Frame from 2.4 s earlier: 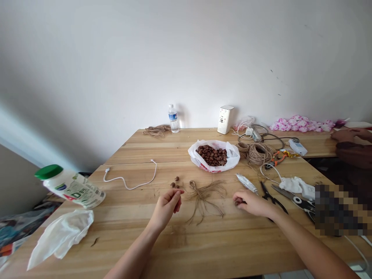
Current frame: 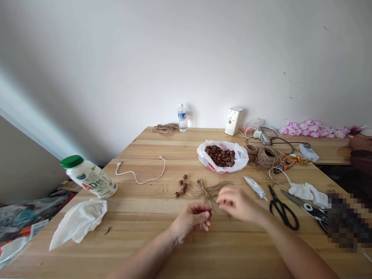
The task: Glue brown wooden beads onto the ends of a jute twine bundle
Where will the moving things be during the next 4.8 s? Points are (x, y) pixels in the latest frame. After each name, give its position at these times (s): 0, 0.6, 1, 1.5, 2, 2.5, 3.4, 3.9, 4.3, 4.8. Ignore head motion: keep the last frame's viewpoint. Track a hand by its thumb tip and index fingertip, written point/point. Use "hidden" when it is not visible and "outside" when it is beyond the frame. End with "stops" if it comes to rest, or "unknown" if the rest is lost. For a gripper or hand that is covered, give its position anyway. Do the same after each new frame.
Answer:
glue tube: (255, 187) (249, 174) (221, 187) (219, 189) (220, 189) (221, 189) (223, 189) stops
left hand: (209, 214)/(210, 211) (207, 209)/(209, 202) (208, 211)/(210, 205) (208, 211)/(210, 206) (208, 211)/(211, 208) (209, 212)/(210, 207) (208, 212)/(210, 206) (208, 213)/(210, 207) (208, 212)/(210, 206) (206, 210)/(209, 204)
right hand: (223, 200)/(220, 200) (244, 177)/(242, 171) (219, 172)/(220, 182) (214, 177)/(217, 187) (214, 178)/(217, 187) (214, 178)/(218, 188) (215, 179)/(219, 191) stops

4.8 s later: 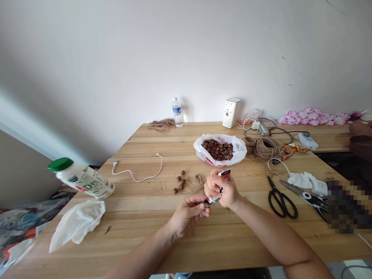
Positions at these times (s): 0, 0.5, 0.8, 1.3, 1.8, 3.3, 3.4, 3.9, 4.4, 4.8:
glue tube: (220, 186) (220, 186) (220, 188) (219, 189) (220, 188) (251, 182) stops
brown bead shell: (207, 203) (207, 203) (207, 204) (206, 205) (206, 203) (168, 178) (168, 178) (172, 180) (174, 180) (176, 181)
knotted jute twine bundle: (199, 183) (199, 183) (199, 183) (199, 183) (199, 183) (204, 186) (204, 185) (206, 187) stops
left hand: (205, 206)/(207, 199) (205, 206)/(207, 199) (205, 207)/(207, 201) (206, 207)/(206, 203) (204, 206)/(205, 200) (165, 178)/(168, 176) (166, 179)/(169, 176) (171, 180)/(173, 179) (173, 180)/(174, 179) (175, 181)/(179, 180)
right hand: (212, 176)/(219, 187) (212, 177)/(218, 188) (211, 178)/(217, 189) (210, 179)/(216, 190) (211, 177)/(218, 188) (202, 195)/(204, 200) (202, 196)/(204, 201) (201, 199)/(200, 203) (205, 196)/(201, 200) (195, 198)/(196, 199)

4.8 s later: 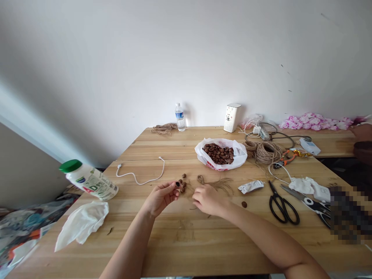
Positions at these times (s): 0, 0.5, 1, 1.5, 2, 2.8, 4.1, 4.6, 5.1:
brown bead shell: (177, 184) (187, 192) (191, 197) stops
left hand: (176, 184)/(180, 183) (187, 193)/(190, 191) (192, 196)/(194, 194) stops
right hand: (196, 201)/(197, 202) (200, 193)/(195, 193) (200, 193)/(198, 195) (199, 194)/(198, 197) (200, 194)/(197, 196) (199, 196)/(195, 199) (235, 174)/(228, 172) (248, 206)/(245, 207) (247, 203)/(246, 206)

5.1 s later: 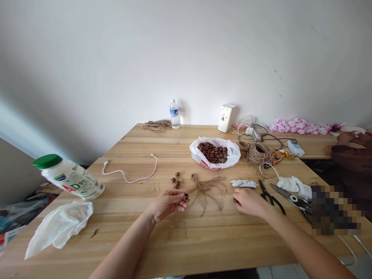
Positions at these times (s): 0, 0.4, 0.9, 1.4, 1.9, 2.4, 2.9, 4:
brown bead shell: (235, 200) (226, 194) (192, 196) (189, 198) (190, 197) hidden hidden hidden
right hand: (239, 201)/(238, 204) (226, 197)/(223, 197) (196, 198)/(189, 196) (193, 199)/(187, 199) (192, 199)/(190, 196) (193, 201)/(190, 194) (192, 201)/(189, 193) (203, 193)/(200, 189)

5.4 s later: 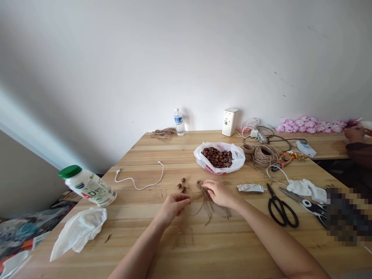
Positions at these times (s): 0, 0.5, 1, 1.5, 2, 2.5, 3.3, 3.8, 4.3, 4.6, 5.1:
left hand: (192, 200)/(191, 199) (190, 197)/(190, 197) (192, 200)/(191, 199) (193, 201)/(191, 200) (191, 200)/(190, 199) (187, 202)/(188, 200) (184, 204)/(185, 202) (187, 200)/(183, 195) (186, 202)/(183, 196) (184, 206)/(184, 197) (185, 207)/(185, 198)
right hand: (210, 190)/(201, 188) (209, 190)/(201, 186) (213, 188)/(204, 183) (213, 188)/(203, 184) (210, 187)/(202, 184) (205, 186)/(197, 187) (204, 189)/(198, 191) (197, 206)/(194, 212) (199, 206)/(199, 212) (199, 202)/(197, 206) (196, 203)/(193, 193)

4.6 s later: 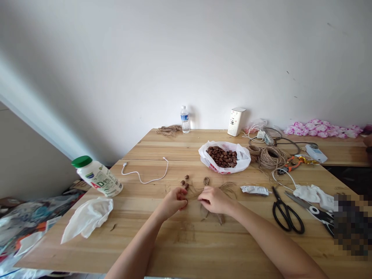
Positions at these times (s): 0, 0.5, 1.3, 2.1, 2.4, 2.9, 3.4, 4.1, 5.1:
left hand: (187, 203)/(187, 194) (188, 204)/(188, 195) (187, 203)/(187, 195) (188, 203)/(189, 194) (187, 203)/(189, 195) (188, 203)/(188, 195) (188, 202)/(189, 194) (189, 201)/(189, 194) (193, 197)/(190, 194)
right hand: (202, 200)/(200, 204) (199, 201)/(196, 191) (205, 192)/(198, 185) stops

